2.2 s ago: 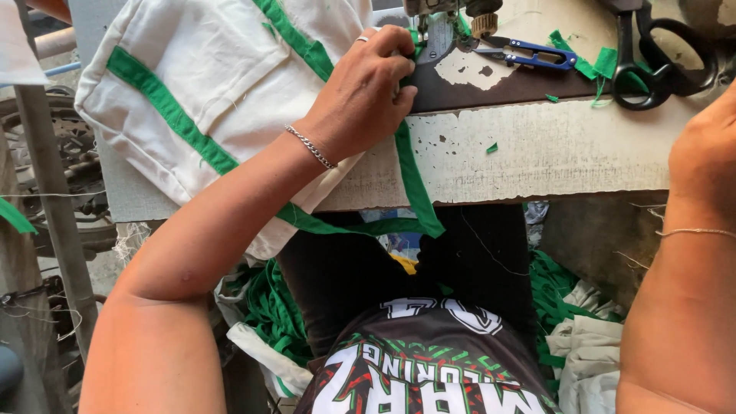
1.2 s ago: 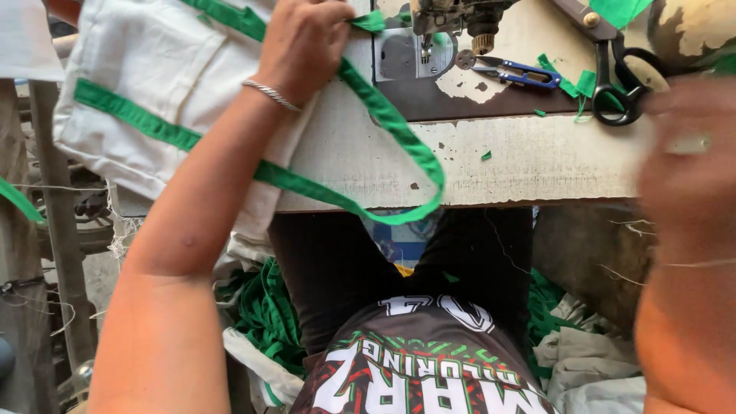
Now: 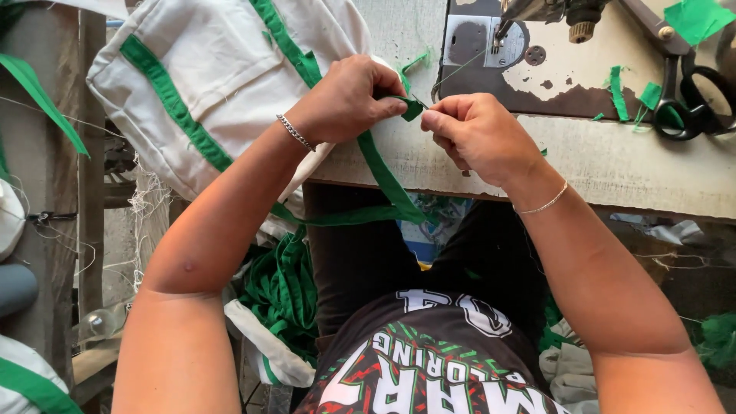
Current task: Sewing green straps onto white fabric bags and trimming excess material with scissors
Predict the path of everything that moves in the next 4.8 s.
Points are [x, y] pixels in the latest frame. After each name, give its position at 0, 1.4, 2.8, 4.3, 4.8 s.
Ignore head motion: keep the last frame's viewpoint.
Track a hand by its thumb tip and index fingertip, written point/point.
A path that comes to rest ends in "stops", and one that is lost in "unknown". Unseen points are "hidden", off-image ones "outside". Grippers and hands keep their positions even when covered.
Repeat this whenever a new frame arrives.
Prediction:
white tote bag with green straps: [224, 92] [279, 92] [307, 100] [280, 103] [285, 117]
blue thread snips: [435, 113] [489, 117] [487, 130] [626, 114] [626, 114]
left hand: [407, 108]/[398, 113] [445, 116]/[444, 115] [458, 124]/[461, 127] [370, 139]/[387, 114] [376, 137]/[387, 133]
right hand: [423, 116]/[424, 134] [435, 127]/[451, 115] [478, 136]/[492, 123] [434, 133]/[448, 123] [464, 132]/[459, 106]

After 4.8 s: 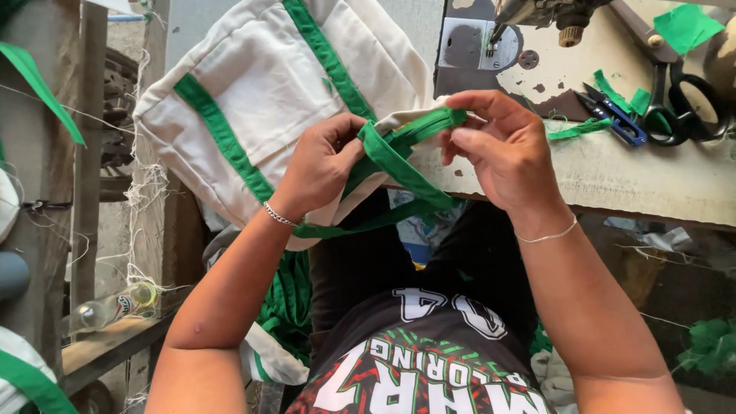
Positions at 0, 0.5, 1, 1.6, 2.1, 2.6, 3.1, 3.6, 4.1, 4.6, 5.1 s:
white tote bag with green straps: [282, 115] [278, 112] [279, 115] [385, 186] outside outside outside hidden hidden hidden hidden
left hand: [371, 137]/[382, 133] [366, 144]/[378, 147] [368, 145]/[380, 147] [375, 286]/[389, 267] [434, 296]/[463, 267] [508, 322]/[530, 301] [369, 245]/[386, 225] [315, 258]/[289, 234] [301, 247]/[277, 241] [302, 239]/[263, 227] [224, 266]/[187, 247]
right hand: [457, 134]/[453, 108] [465, 111]/[470, 77] [479, 110]/[469, 86] [451, 247]/[426, 251] unknown

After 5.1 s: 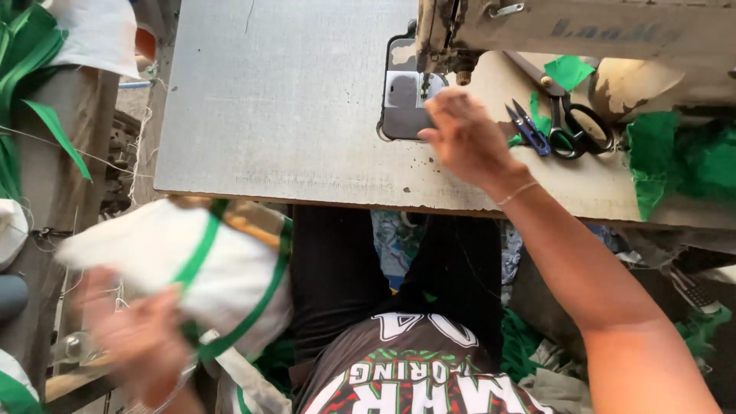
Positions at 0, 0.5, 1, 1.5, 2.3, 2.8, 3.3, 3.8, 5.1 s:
white tote bag with green straps: [190, 265] [287, 125] [277, 84] [292, 93] [283, 111] [208, 117] outside [287, 199] [276, 187]
large black-handled scissors: [560, 103] [560, 103] [560, 103] [560, 103] [560, 103] [560, 103] [560, 103] [560, 103] [446, 190]
left hand: [216, 281]/[181, 262] [318, 42]/[320, 70] [328, 150]/[302, 137] [262, 132]/[250, 136] [256, 177]/[269, 156] [255, 177]/[210, 164] outside [399, 152]/[391, 167] [392, 145]/[396, 162]
right hand: [419, 133]/[428, 110] [343, 172]/[358, 118] [329, 134]/[329, 100] [391, 196]/[389, 188] [296, 171]/[297, 165] [237, 166]/[219, 157] outside [508, 146]/[507, 138] [449, 247]/[482, 235]

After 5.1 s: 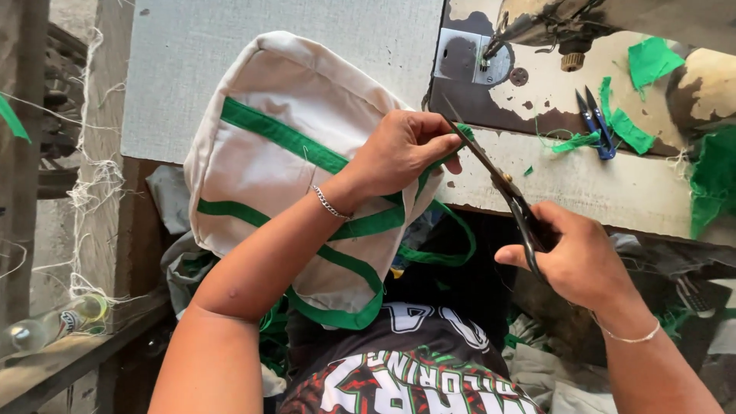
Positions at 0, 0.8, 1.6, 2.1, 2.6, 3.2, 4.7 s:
white tote bag with green straps: [305, 173] [307, 168] [310, 180] [308, 177] [340, 178] [340, 175] [357, 168]
large black-handled scissors: [508, 193] [515, 200] [506, 235] [518, 223] [592, 130] [607, 106] [607, 106]
left hand: [461, 135]/[461, 156] [462, 142]/[469, 155] [450, 155]/[424, 130] [448, 157]/[454, 152] [462, 173]/[448, 190] [461, 165]/[452, 179] [460, 175]/[463, 174]
right hand: [496, 255]/[536, 246] [508, 252]/[531, 247] [512, 288]/[518, 279] [507, 276]/[515, 266] [549, 171]/[616, 193] [471, 182]/[467, 177] [463, 180]/[473, 173]

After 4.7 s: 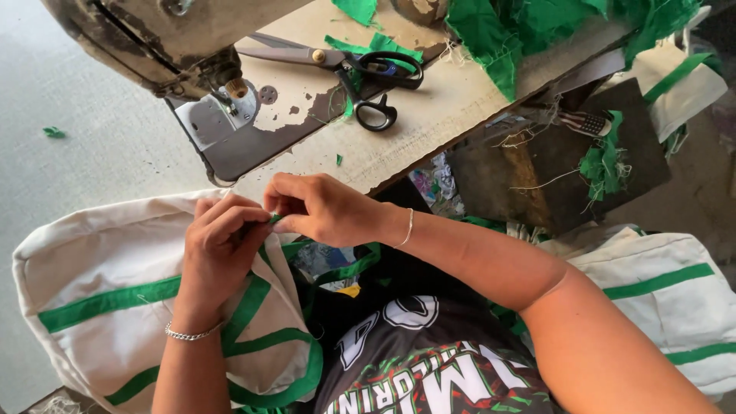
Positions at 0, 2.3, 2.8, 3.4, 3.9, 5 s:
white tote bag with green straps: [155, 305] [174, 283] [155, 317] [151, 318] [160, 312] [107, 279]
small green fabric patch: hidden hidden [286, 207] [264, 199] [271, 202] [253, 162]
left hand: [274, 220]/[270, 221] [253, 217]/[253, 222] [269, 228]/[225, 213] [278, 215]/[258, 198] [273, 204]/[252, 214] [234, 183]/[244, 180]

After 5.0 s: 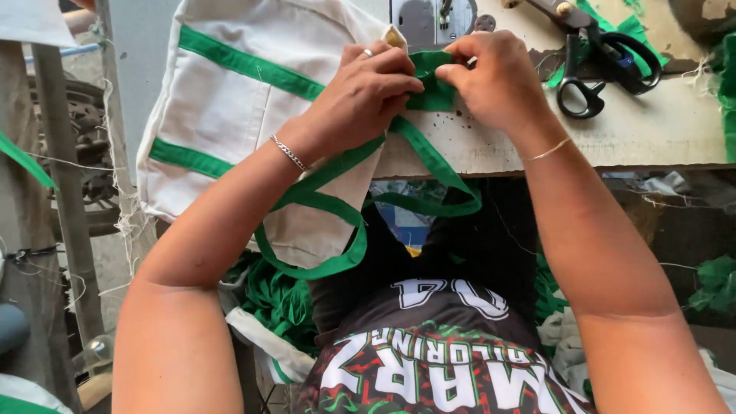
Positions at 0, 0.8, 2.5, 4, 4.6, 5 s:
white tote bag with green straps: [265, 115] [275, 113] [275, 104] [225, 112] [231, 116] [225, 119]
small green fabric patch: [431, 80] [421, 86] [408, 93] [435, 105] [431, 106] [429, 108]
left hand: [410, 90]/[420, 92] [388, 192]/[371, 96] [299, 30]/[325, 56] [403, 129]/[407, 132] [409, 125]/[412, 123] [406, 125]/[413, 121]
right hand: [436, 69]/[449, 67] [428, 75]/[430, 65] [396, 58]/[405, 71] [435, 124]/[436, 120] stops

